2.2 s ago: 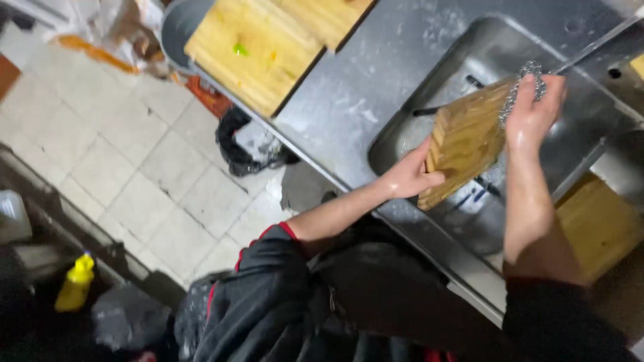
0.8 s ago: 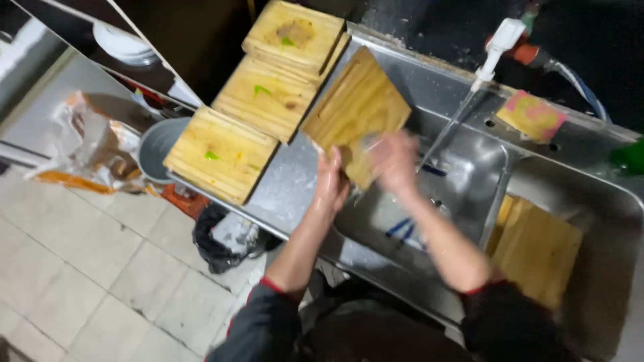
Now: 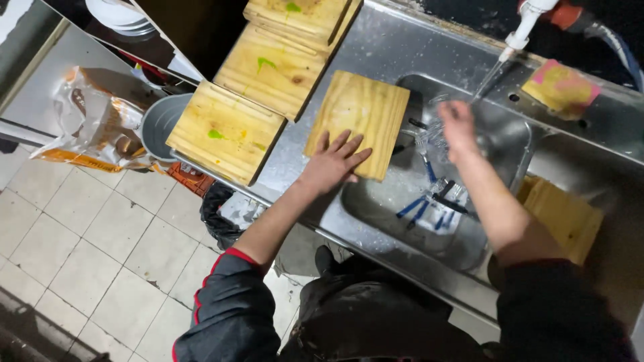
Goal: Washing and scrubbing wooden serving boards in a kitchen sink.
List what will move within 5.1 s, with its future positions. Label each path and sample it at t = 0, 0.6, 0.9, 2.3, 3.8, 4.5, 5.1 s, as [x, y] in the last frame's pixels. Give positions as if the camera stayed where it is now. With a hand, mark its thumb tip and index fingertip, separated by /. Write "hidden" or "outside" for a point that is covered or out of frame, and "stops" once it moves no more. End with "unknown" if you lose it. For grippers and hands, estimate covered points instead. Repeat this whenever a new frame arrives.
wooden serving board: [358, 123] [365, 127] [410, 126] [478, 130] [544, 232] [533, 226] [592, 223]
steel wool scourer: [435, 129] [377, 98] [492, 163] stops
stack of wooden serving boards: [558, 221] [558, 221] [558, 221] [558, 221] hidden hidden [637, 238]
left hand: [354, 173]/[370, 143] [356, 165]/[325, 127] [386, 160]/[363, 119] [476, 112]/[478, 75] [530, 231]/[512, 199] [533, 199]/[509, 191] [576, 236]/[554, 203]
right hand: [442, 105]/[445, 104] [376, 125]/[380, 119] [433, 151]/[427, 147] [496, 145]/[465, 129] [566, 234]/[585, 238] [559, 213]/[555, 224] [616, 270]/[631, 277]

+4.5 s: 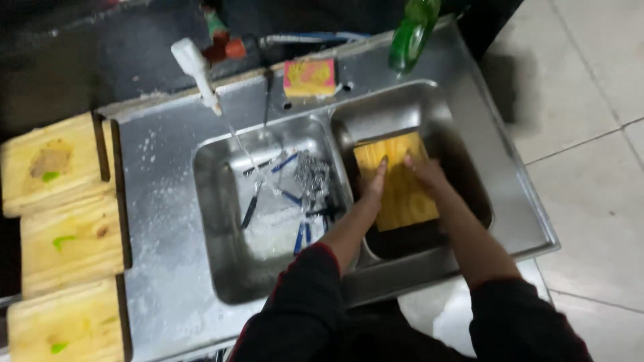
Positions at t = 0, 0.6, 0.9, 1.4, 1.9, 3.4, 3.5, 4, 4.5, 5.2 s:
wooden serving board: [399, 181] [424, 156] [396, 184] stops
wooden serving board: [66, 327] [66, 327] [66, 327] [66, 327] [66, 327] [66, 327] [66, 327] [66, 327] [66, 327] [83, 304]
stack of wooden serving boards: hidden [451, 149] [445, 172] stops
left hand: [385, 161]/[370, 163] [431, 165]/[404, 148] [376, 163]/[377, 149] [275, 193]/[276, 197] [245, 177]/[241, 178] [259, 161]/[257, 148] [260, 158]/[254, 142] [289, 151]/[297, 141] [271, 165]/[273, 151] [29, 303]/[43, 307]
right hand: [406, 159]/[417, 162] [454, 187]/[470, 180] [365, 213]/[365, 204] [230, 279]/[229, 267] [242, 255]/[242, 249] [247, 260]/[243, 248] [240, 258]/[237, 243] [239, 282]/[218, 259] [255, 273]/[237, 235] [313, 195]/[311, 172]

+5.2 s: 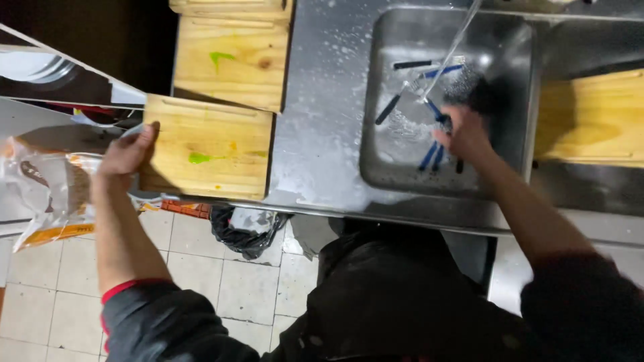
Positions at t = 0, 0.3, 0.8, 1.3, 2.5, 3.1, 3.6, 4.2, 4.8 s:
steel wool scourer: [469, 90] [449, 79] [437, 34] [409, 71] [393, 69] [384, 37] [374, 56] [362, 80] [464, 141]
wooden serving board: [207, 148] [184, 113] [329, 52] [447, 115] [442, 165] [376, 126] [363, 136] [359, 124] [392, 42]
left hand: [153, 129]/[157, 139] [125, 105]/[128, 109] [297, 130]/[285, 110] [366, 140]/[359, 114] [373, 139]/[368, 123] [314, 133]/[320, 114] [288, 138]/[294, 107] [314, 131]/[322, 116] [322, 103]/[284, 105]
right hand: [435, 134]/[445, 110] [438, 95]/[457, 66] [447, 24]/[439, 24] [389, 85]/[393, 76] [378, 92]/[379, 74] [374, 72]/[380, 70] [368, 94]/[370, 86] [356, 95]/[363, 96] [450, 127]/[450, 117]

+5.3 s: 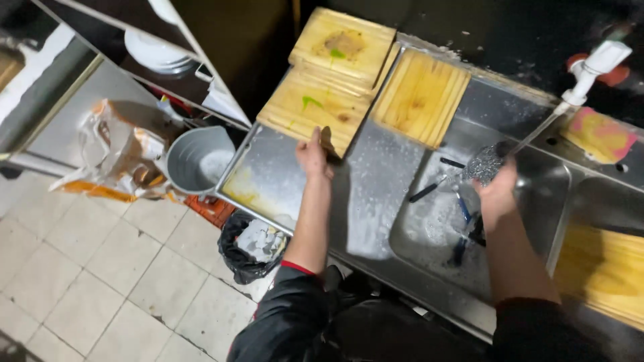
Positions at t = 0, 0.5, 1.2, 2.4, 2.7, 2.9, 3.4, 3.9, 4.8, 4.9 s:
steel wool scourer: [486, 166] [477, 167] [454, 163] [423, 166] [448, 142] [405, 153] [391, 174] [427, 144] [411, 172] [407, 170]
wooden serving board: [313, 109] [263, 168] [396, 159] [419, 192] [423, 181] [418, 149] [389, 126] [384, 152] [402, 144] [399, 138]
left hand: [316, 132]/[311, 131] [238, 190]/[247, 177] [371, 198]/[369, 176] [403, 215]/[409, 191] [403, 213]/[403, 189] [397, 196]/[397, 176] [357, 161]/[364, 148] [337, 170]/[333, 145] [383, 154]/[377, 137] [379, 150]/[377, 139]
right hand: [510, 151]/[493, 151] [495, 149]/[480, 146] [469, 141]/[465, 137] [406, 170]/[413, 164] [431, 144]/[438, 137] [410, 162]/[417, 151] [397, 172]/[404, 166] [439, 122]/[433, 116] [428, 137]/[425, 146] [424, 140]/[421, 146]

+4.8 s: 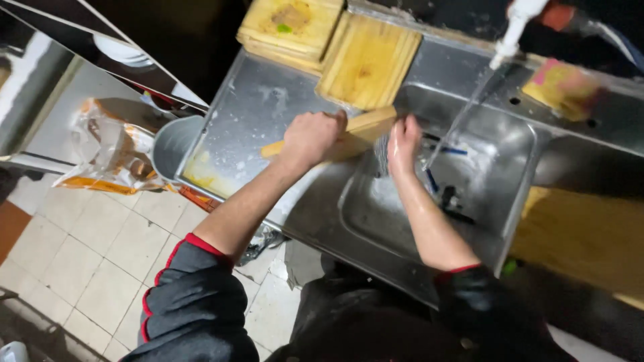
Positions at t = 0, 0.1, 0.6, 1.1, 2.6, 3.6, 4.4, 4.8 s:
steel wool scourer: [383, 154] [379, 153] [401, 161] [390, 164] [381, 154] hidden [426, 171] [426, 171]
wooden serving board: [368, 61] [368, 61] [368, 61] [368, 61] [368, 61] [368, 61] [377, 71] [389, 111]
wooden serving board: [337, 136] [335, 129] [330, 137] [298, 159] [322, 132] [440, 135] [610, 161] [599, 227]
left hand: [341, 143]/[333, 126] [338, 138]/[334, 127] [314, 165]/[301, 148] [265, 186]/[246, 179] [326, 143]/[311, 126] [438, 135]/[439, 123] [401, 113]/[392, 101] [384, 133]/[373, 105]
right hand: [396, 116]/[394, 126] [393, 120]/[391, 126] [405, 131]/[402, 136] [401, 133]/[390, 140] [381, 139]/[382, 139] [456, 138]/[474, 121] [628, 216]/[640, 193] [533, 235]/[534, 221]

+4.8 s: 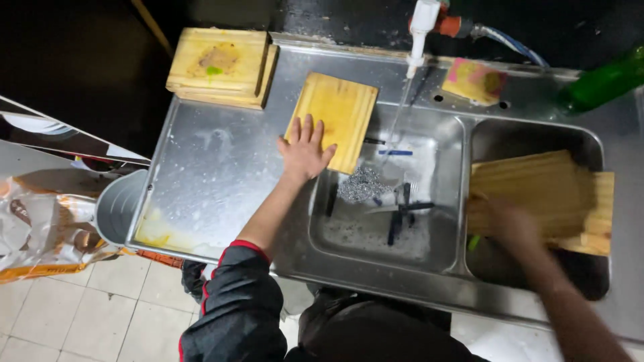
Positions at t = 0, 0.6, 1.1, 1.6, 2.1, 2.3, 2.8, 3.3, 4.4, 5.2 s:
steel wool scourer: [361, 185] [361, 185] [361, 185] [361, 185] [361, 185] [361, 185] [391, 182] [412, 146] [431, 158] [393, 172]
wooden serving board: [331, 123] [405, 151] [390, 122] [490, 146] [543, 178] [561, 189] [544, 210] stops
wooden serving board with brown stain: [217, 60] [217, 60] [217, 60] [217, 60] [217, 60] [252, 33] [281, 86] [339, 151] [389, 202] [377, 187]
left hand: [332, 144]/[316, 118] [405, 120]/[394, 96] [399, 144]/[386, 122] [396, 134]/[389, 130] [200, 64]/[190, 71] [182, 39]/[191, 48] [264, 134]/[260, 119] [325, 190]/[320, 168] [371, 221]/[375, 198] [370, 211]/[372, 186]
right hand: [480, 214]/[479, 201] [432, 155]/[419, 148] [403, 133]/[388, 126] [508, 172]/[511, 162] unknown

